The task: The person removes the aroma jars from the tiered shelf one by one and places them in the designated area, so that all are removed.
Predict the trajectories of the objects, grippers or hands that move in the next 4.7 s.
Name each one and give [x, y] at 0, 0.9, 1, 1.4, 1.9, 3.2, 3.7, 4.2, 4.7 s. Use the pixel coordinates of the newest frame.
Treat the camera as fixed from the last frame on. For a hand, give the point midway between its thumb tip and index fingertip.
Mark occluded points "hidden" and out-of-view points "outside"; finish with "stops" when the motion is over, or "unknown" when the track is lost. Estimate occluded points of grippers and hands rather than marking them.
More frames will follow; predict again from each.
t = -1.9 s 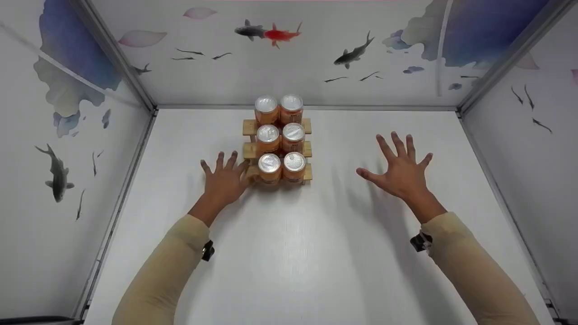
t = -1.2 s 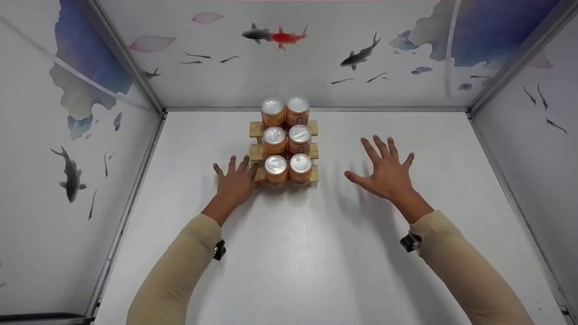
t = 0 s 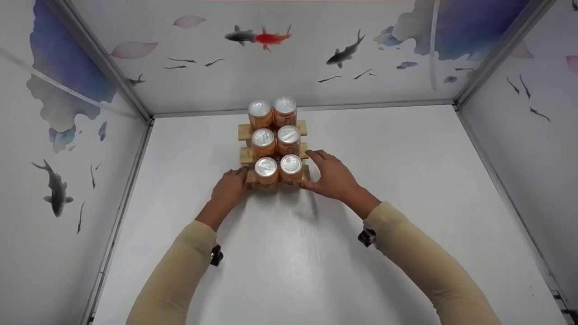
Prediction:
orange can with silver lid: [291, 170] [291, 169] [291, 169] [290, 169] [292, 169] [328, 162] [340, 159] stops
right hand: [306, 168] [293, 169] [293, 168] [292, 167] [294, 167] [329, 161] [342, 157] [347, 153] [348, 154]

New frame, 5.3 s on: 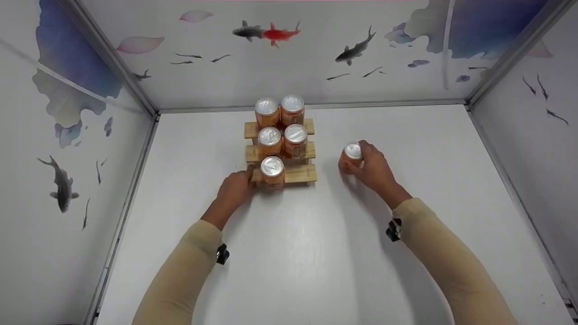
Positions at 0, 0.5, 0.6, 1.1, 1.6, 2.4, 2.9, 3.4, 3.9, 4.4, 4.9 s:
right hand: [355, 154] [356, 154] [356, 154] [355, 156] [354, 151] [320, 158] [303, 168] [289, 171] [280, 171] [275, 172] [275, 172]

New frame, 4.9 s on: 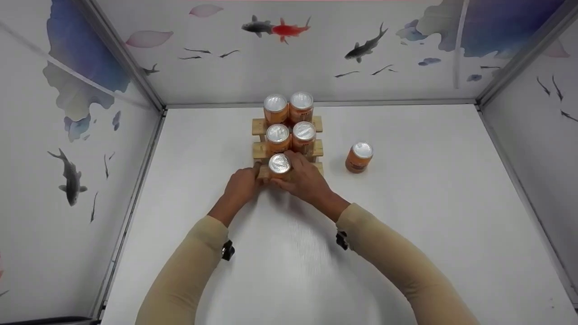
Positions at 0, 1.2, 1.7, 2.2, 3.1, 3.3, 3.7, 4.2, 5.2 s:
orange can with silver lid: [279, 168] [302, 169] [320, 171] [342, 170] [370, 172] [377, 171] [386, 166] [386, 159] [385, 155]
right hand: [282, 169] [304, 169] [322, 171] [345, 170] [372, 172] [379, 171] [387, 165] [389, 158] [386, 154]

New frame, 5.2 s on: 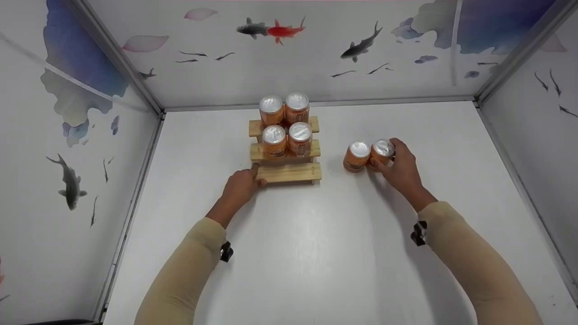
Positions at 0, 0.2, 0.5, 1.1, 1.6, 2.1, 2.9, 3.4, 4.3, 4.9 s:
right hand: [384, 153] [383, 153] [384, 152] [384, 153] [382, 143] [366, 138] [336, 138] [321, 138] [306, 138] [303, 137]

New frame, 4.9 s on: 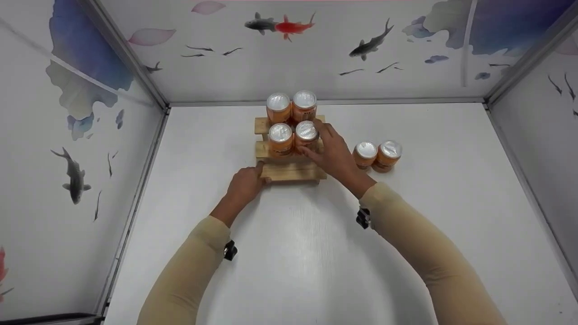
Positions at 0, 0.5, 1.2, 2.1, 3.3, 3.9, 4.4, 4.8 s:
orange can with silver lid: [306, 136] [306, 136] [308, 137] [322, 136] [352, 129] [361, 129] [370, 130] [377, 131]
right hand: [310, 136] [308, 135] [310, 135] [325, 133] [355, 126] [365, 127] [373, 126] [378, 127]

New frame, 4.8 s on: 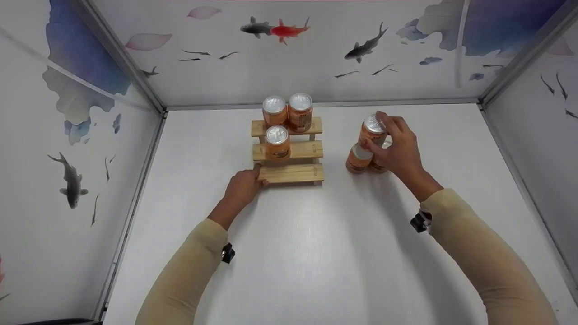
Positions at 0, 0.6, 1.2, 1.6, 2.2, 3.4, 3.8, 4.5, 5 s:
orange can with silver lid: [373, 132] [385, 132] [397, 131] [405, 133] [411, 134] [411, 149] [410, 153] stops
right hand: [374, 128] [385, 128] [398, 128] [406, 128] [413, 130] [411, 145] [410, 150] [408, 154] [409, 155]

